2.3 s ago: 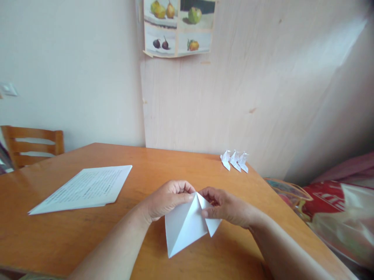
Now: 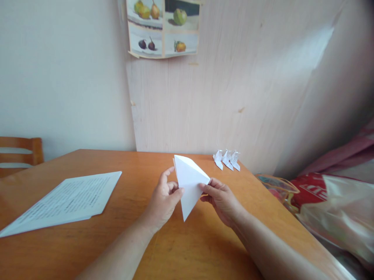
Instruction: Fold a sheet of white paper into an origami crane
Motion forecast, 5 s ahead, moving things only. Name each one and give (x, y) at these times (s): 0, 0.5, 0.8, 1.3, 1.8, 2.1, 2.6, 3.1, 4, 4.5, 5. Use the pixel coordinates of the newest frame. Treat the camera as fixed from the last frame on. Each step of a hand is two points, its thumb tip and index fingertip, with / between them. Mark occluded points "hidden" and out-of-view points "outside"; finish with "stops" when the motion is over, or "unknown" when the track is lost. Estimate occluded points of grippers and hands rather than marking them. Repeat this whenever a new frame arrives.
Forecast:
creased white paper sheet: (189, 183) (191, 182) (188, 185) (190, 188) (190, 197) (191, 198) (190, 187) (195, 184) (192, 191) (199, 195) (200, 191)
left hand: (187, 188)/(175, 169) (185, 185)/(180, 170) (179, 179)/(181, 183) (180, 181)/(178, 188) (186, 185)/(182, 192) (189, 188)/(186, 194) (176, 178)/(174, 187) (169, 175)/(167, 182) (158, 167)/(170, 171) (182, 186)/(186, 187) (187, 189)/(191, 187)
right hand: (202, 185)/(201, 186) (202, 184)/(202, 187) (202, 185)/(199, 186) (205, 186)/(203, 179) (187, 202)/(193, 188) (187, 204)/(191, 190) (207, 186)/(203, 183) (219, 178)/(218, 175) (215, 181)/(213, 179) (212, 183)/(209, 182) (208, 186)/(210, 180)

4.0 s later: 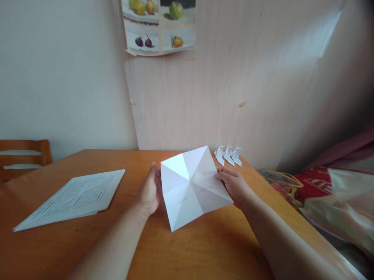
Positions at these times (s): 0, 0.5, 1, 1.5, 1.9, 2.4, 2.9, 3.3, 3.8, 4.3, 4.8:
creased white paper sheet: (192, 187) (199, 190) (200, 186) (196, 191) (196, 190) (195, 189) (193, 187) (193, 188) (193, 202) (188, 230) (190, 231)
left hand: (159, 164)/(171, 167) (183, 182)/(187, 183) (187, 184)/(191, 183) (187, 184)/(188, 187) (185, 184)/(187, 180) (185, 184)/(181, 177) (184, 183)/(181, 174) (184, 183)/(179, 172) (185, 187)/(186, 182) (189, 206)/(194, 203) (190, 205)/(192, 199)
right hand: (215, 176)/(213, 174) (211, 178)/(209, 177) (208, 181)/(210, 176) (206, 175)/(206, 172) (204, 183)/(210, 165) (204, 181)/(212, 164) (204, 183)/(211, 162) (206, 181)/(213, 163) (222, 163)/(210, 168) (198, 202)/(202, 210) (196, 213)/(202, 214)

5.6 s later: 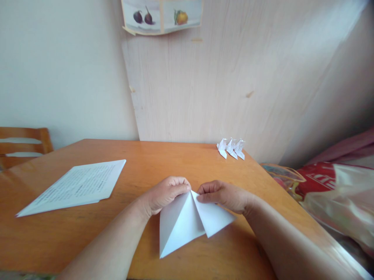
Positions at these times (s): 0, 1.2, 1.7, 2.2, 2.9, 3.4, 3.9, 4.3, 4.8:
creased white paper sheet: (192, 218) (197, 197) (194, 205) (194, 206) (192, 206) (186, 211) (185, 217) (191, 216) (190, 216)
left hand: (192, 189)/(188, 194) (192, 186)/(191, 187) (194, 182)/(190, 189) (193, 182)/(190, 189) (192, 187)/(190, 186) (190, 188)/(185, 188) (187, 195)/(185, 195) (185, 199)/(185, 196) (181, 200)/(184, 206)
right hand: (198, 200)/(199, 202) (202, 182)/(204, 186) (196, 187)/(200, 187) (195, 189)/(199, 189) (200, 182)/(200, 187) (200, 203)/(192, 185) (201, 216)/(195, 204) (208, 192)/(205, 187) (209, 190)/(210, 190)

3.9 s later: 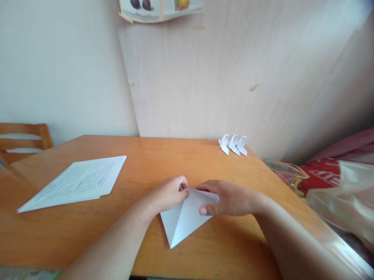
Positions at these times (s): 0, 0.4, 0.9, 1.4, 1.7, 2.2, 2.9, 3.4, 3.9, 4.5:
left hand: (188, 192)/(187, 191) (186, 196)/(186, 193) (182, 196)/(185, 202) (184, 196)/(188, 201) (182, 197)/(185, 198) (183, 195)/(187, 195) (183, 196)/(186, 196) (185, 192)/(188, 193) stops
right hand: (203, 213)/(197, 201) (210, 188)/(207, 183) (211, 187)/(212, 187) (210, 199)/(203, 201) (209, 209)/(207, 214) (209, 199)/(207, 204) (206, 193)/(200, 193) (207, 187)/(204, 190) (206, 192)/(203, 196) (207, 193)/(201, 195)

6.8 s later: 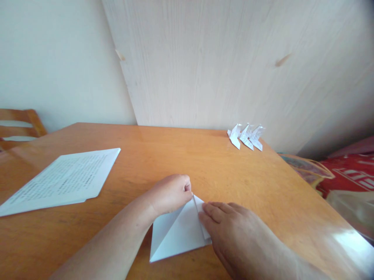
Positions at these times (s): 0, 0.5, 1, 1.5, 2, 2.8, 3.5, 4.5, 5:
creased white paper sheet: (185, 228) (184, 229) (185, 228) (185, 228) (186, 228) (186, 227) (188, 226) (190, 222) (190, 223)
right hand: (219, 235)/(207, 229) (217, 238)/(200, 222) (218, 241)/(201, 225) (223, 238)/(204, 224) (223, 235)/(203, 222) (227, 240)/(204, 224) (230, 242)/(208, 223) (225, 240)/(210, 230) (224, 240)/(209, 229)

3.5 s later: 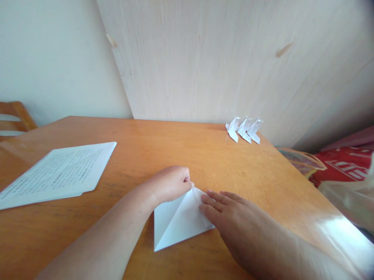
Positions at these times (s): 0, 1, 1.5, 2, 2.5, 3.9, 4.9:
left hand: (191, 184)/(186, 187) (192, 185)/(187, 186) (192, 184)/(187, 186) (192, 184)/(187, 186) (188, 182)/(188, 185) (188, 195)/(193, 192) (186, 186)/(191, 187)
right hand: (227, 229)/(205, 212) (222, 228)/(208, 220) (221, 228)/(207, 218) (221, 227)/(206, 217) (216, 230)/(207, 220) (213, 232)/(205, 226) (216, 230)/(203, 222)

